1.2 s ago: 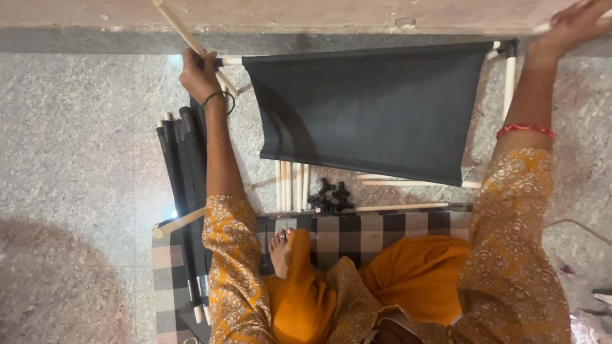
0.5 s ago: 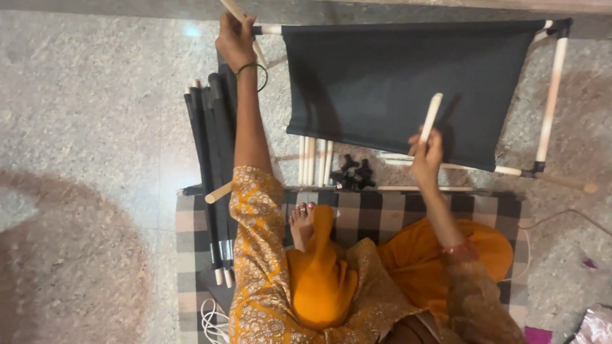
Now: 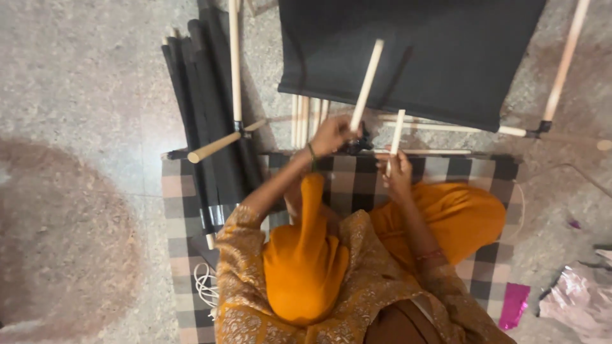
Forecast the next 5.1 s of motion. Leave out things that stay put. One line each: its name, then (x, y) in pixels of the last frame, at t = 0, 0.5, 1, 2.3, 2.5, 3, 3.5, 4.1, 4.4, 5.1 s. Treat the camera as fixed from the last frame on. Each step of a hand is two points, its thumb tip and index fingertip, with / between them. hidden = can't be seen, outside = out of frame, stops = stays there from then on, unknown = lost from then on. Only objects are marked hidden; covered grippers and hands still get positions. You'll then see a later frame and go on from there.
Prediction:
short cream tube: (396, 140) (340, 145) (312, 141) hidden hidden hidden hidden hidden hidden hidden
short cream tube: (366, 86) (334, 143) (305, 135) hidden hidden hidden hidden hidden hidden hidden
short cream tube: (214, 147) (214, 147) (214, 147) (232, 148) (238, 148) (233, 123) (285, 123) (313, 118) stops
cream rack side frame with black connectors: (235, 62) (235, 62) (235, 62) (240, 73) (242, 73) (241, 66) (242, 65) (242, 68) (241, 68) (237, 59)
left hand: (360, 132)/(356, 124) (344, 177)/(345, 172) (313, 160)/(308, 165) (252, 139)/(247, 127) (243, 134)/(250, 134) (258, 126)/(256, 116) (251, 130)/(254, 115) (249, 133)/(237, 110) (252, 133)/(248, 120) (246, 124)/(244, 111)
right hand: (392, 155)/(387, 149) (340, 159)/(333, 158) (345, 120)/(349, 109) (232, 159)/(236, 135) (217, 138)/(231, 147) (218, 122)/(234, 140) (280, 130)/(283, 111) (307, 133)/(300, 118) (313, 143)/(308, 126) (412, 152)/(411, 142)

